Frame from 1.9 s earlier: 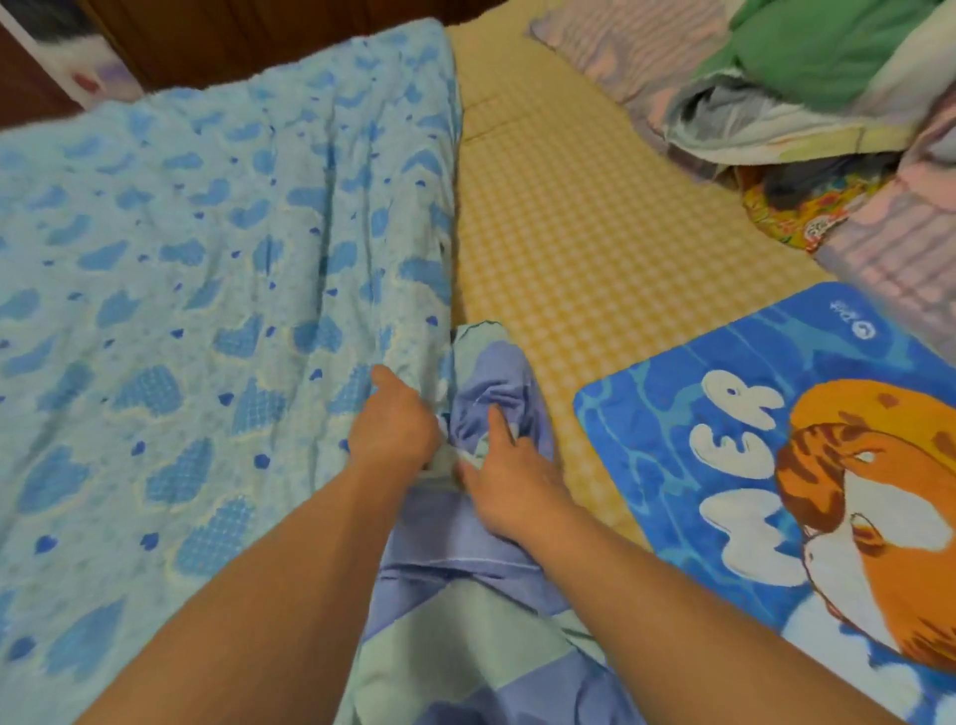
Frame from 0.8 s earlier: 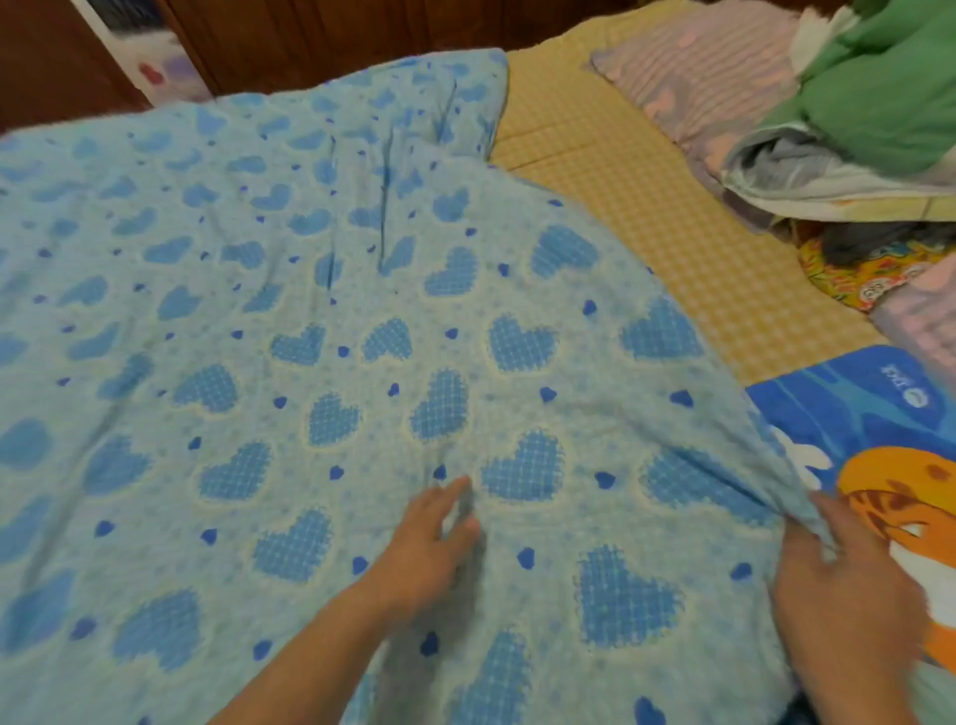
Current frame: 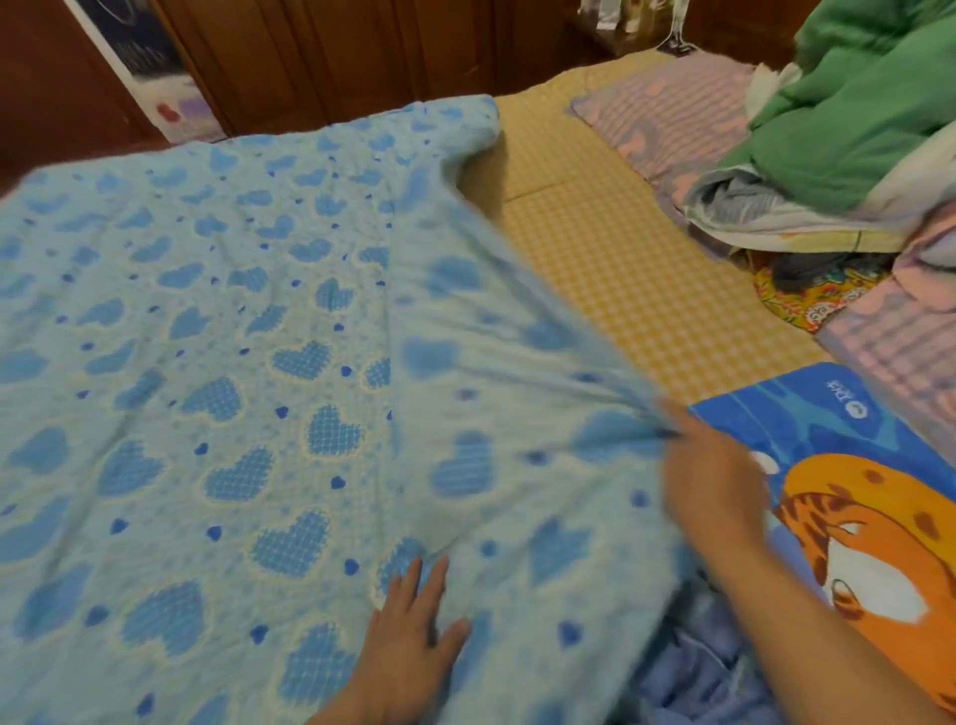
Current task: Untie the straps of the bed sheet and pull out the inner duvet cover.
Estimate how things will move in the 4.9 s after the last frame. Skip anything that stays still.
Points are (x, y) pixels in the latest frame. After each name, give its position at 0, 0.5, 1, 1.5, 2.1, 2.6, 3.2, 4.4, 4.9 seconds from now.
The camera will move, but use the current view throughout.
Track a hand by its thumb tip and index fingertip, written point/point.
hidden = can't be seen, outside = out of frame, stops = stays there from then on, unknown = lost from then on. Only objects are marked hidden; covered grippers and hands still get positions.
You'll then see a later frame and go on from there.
blue heart-patterned duvet: (299, 344) (281, 397) (313, 459) (386, 585) (450, 551) (287, 516) outside outside hidden
blue-green striped bed sheet: (702, 665) (702, 665) (702, 665) outside outside outside outside outside hidden
left hand: (464, 615)/(430, 548) outside/(472, 643) outside outside outside/(682, 720) (524, 712)/(526, 665) outside outside unknown
right hand: (669, 450)/(648, 418) (711, 546)/(704, 544) (705, 482)/(721, 475) (765, 723)/(774, 670) outside outside outside outside unknown

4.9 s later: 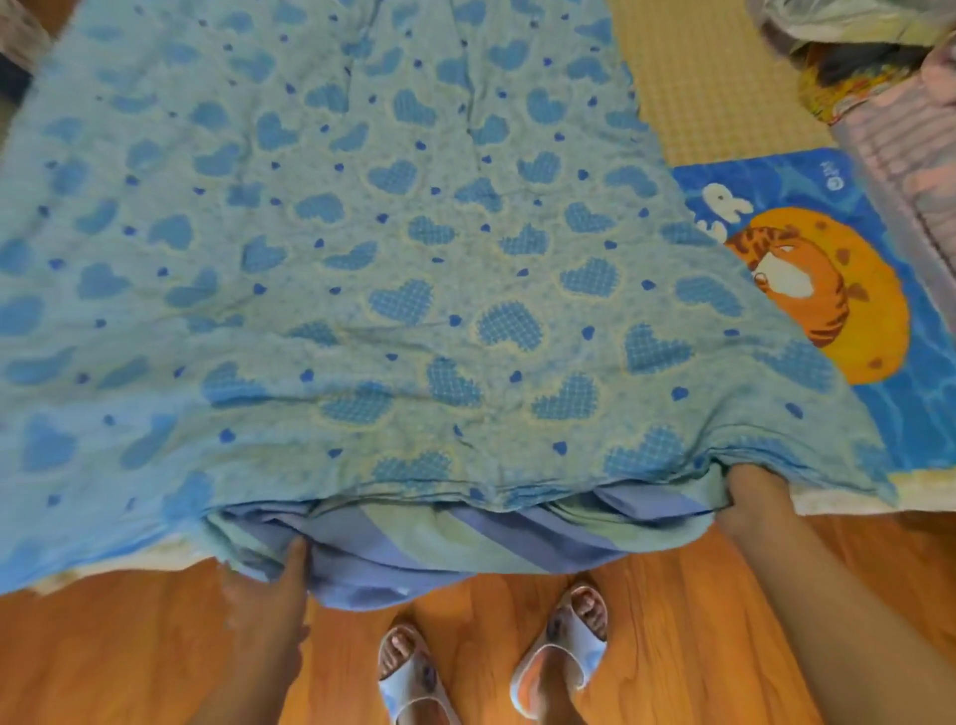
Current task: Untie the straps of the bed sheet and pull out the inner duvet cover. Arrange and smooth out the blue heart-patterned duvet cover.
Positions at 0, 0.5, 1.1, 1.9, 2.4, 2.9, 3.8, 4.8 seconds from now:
blue heart-patterned duvet: (366, 224) (366, 224) (366, 224) (366, 224) (366, 224) (366, 224) (383, 265) (312, 299)
blue-green striped bed sheet: (503, 521) (439, 645) (333, 716) (907, 673) outside (292, 147) stops

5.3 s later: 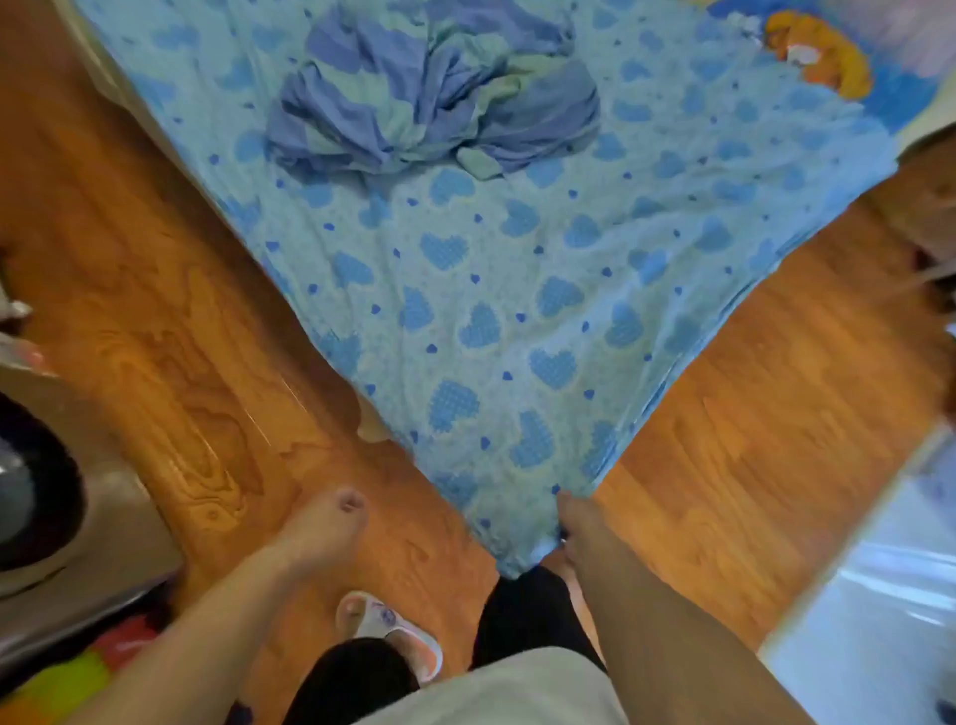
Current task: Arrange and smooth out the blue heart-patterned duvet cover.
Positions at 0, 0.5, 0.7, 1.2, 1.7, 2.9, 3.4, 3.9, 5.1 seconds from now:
blue heart-patterned duvet: (508, 224) (492, 97) (492, 97) (492, 97) (492, 97) (492, 97) outside outside outside
left hand: (358, 515)/(365, 520) (143, 273)/(157, 280) outside outside outside outside outside outside outside
right hand: (543, 496)/(541, 490) (481, 389)/(485, 391) (302, 173)/(317, 188) outside outside outside outside outside outside

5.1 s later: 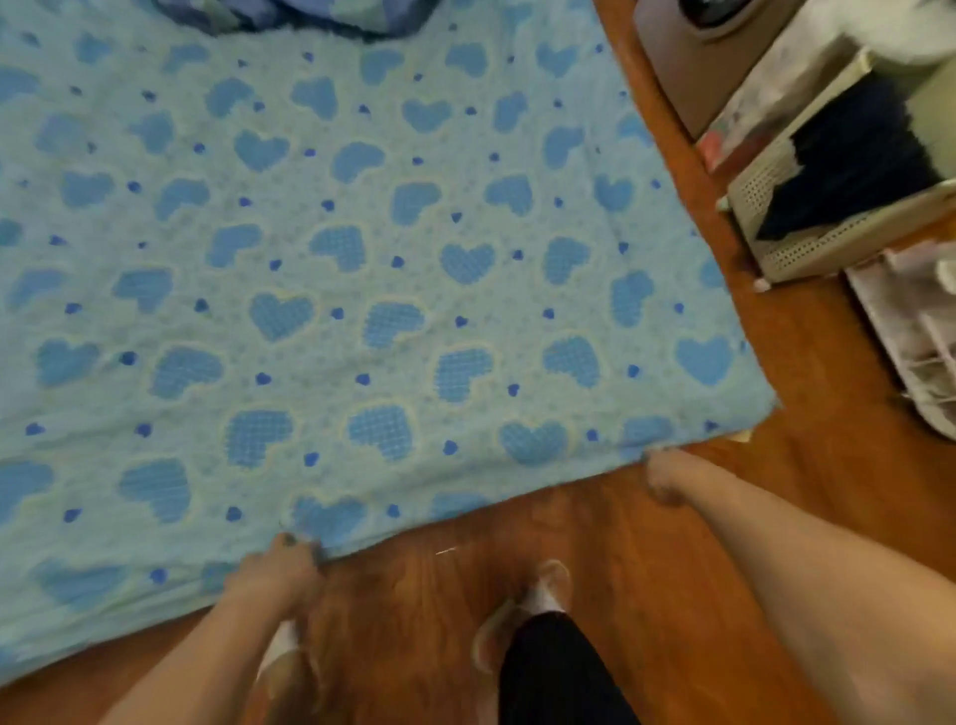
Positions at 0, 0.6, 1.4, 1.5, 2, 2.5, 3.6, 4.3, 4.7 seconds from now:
blue heart-patterned duvet: (344, 254) (397, 226) (415, 205) (425, 235) (402, 138) (348, 242) (303, 326) stops
blue-green striped bed sheet: (299, 15) (299, 15) (299, 15) (299, 15) (299, 15) (299, 15) (299, 15) (299, 15) (293, 38)
yellow checked bed sheet: outside outside outside outside (664, 187) (627, 292) outside stops
left hand: (320, 576)/(322, 542) (689, 365)/(669, 338) (755, 248)/(710, 258) (739, 252)/(691, 251) (570, 233)/(536, 235) (718, 370)/(723, 379) (862, 351)/(838, 362) unknown
right hand: (653, 471)/(650, 448) (728, 327)/(746, 297) (818, 147)/(822, 156) (795, 134)/(800, 142) (685, 88)/(649, 98) (553, 193)/(507, 175) (700, 218)/(683, 249) unknown

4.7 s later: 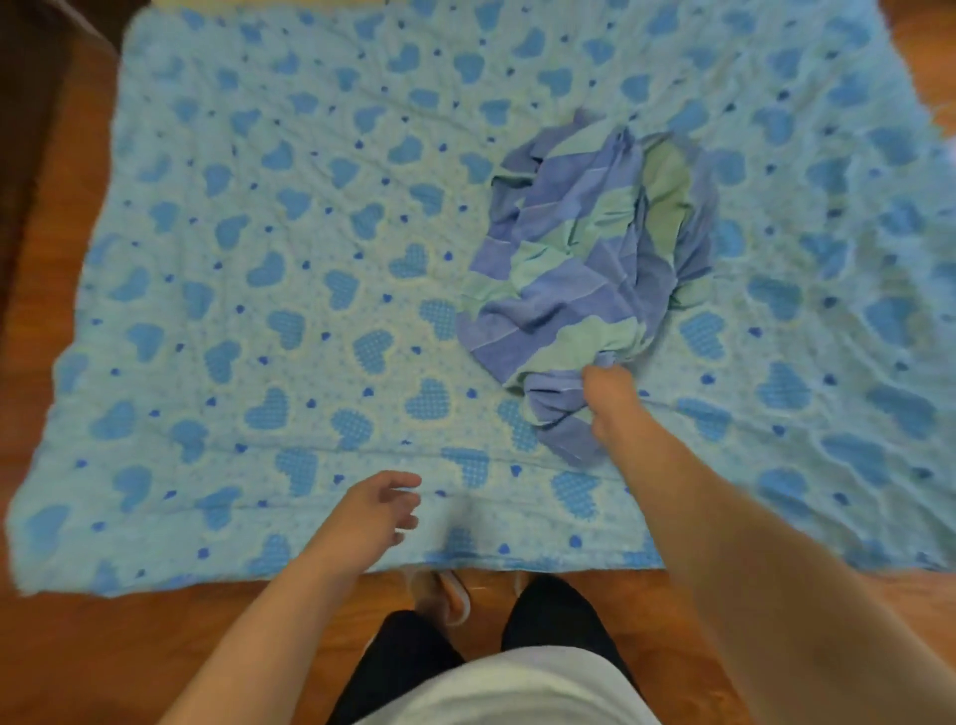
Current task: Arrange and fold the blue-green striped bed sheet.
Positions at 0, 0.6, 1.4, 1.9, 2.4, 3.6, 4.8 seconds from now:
blue-green striped bed sheet: (586, 269) (445, 306) (376, 357) (437, 409) (427, 419) (430, 368) (422, 373)
left hand: (414, 497)/(422, 486) (143, 394)/(172, 381) (180, 518)/(179, 482) (312, 479)/(318, 442) (290, 489)/(291, 456) (342, 327)/(346, 286) (259, 328)/(259, 318)
right hand: (583, 372)/(584, 372) (458, 459)/(454, 454) (418, 343)/(405, 306) (704, 549)/(700, 534) (450, 415)/(450, 403) (436, 310)/(420, 282) (554, 305)/(578, 274)

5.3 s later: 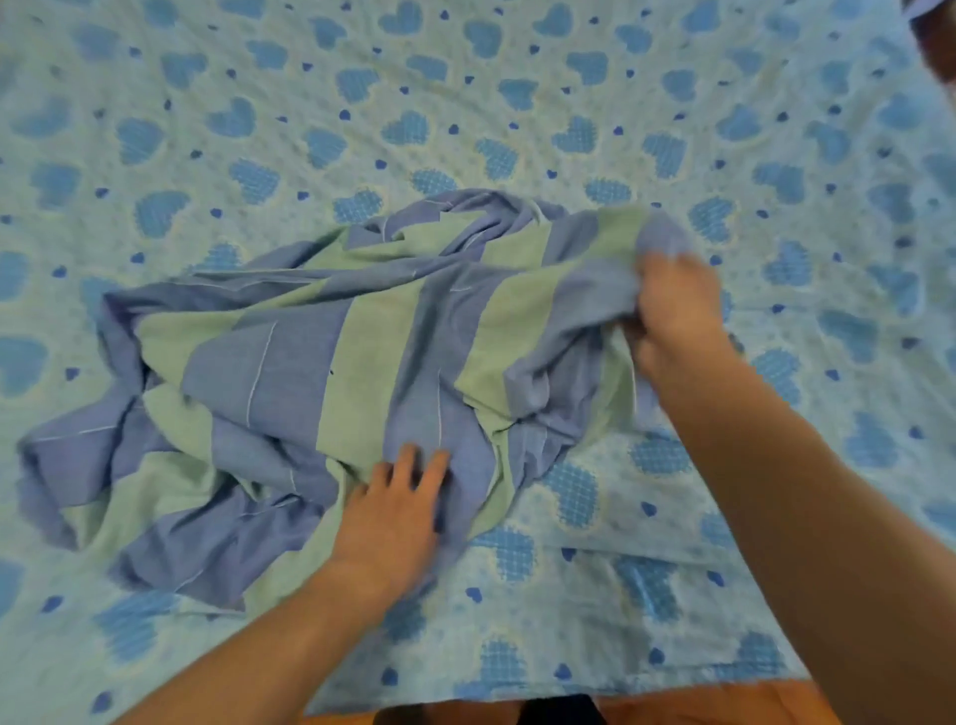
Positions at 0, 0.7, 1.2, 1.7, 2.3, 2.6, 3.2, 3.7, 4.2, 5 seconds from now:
blue-green striped bed sheet: (381, 389) (334, 282) (263, 285) (229, 276) (224, 299) (259, 305) hidden (532, 121) (467, 422) (410, 433)
left hand: (442, 527)/(441, 447) (210, 415)/(166, 361) (145, 394)/(122, 337) (93, 421)/(58, 379) (148, 482)/(128, 506) (124, 488)/(126, 511) unknown
right hand: (648, 236)/(639, 251) (503, 364)/(536, 322) (407, 268)/(396, 270) (259, 280)/(252, 235) (417, 264)/(421, 244) (498, 472)/(490, 457) unknown

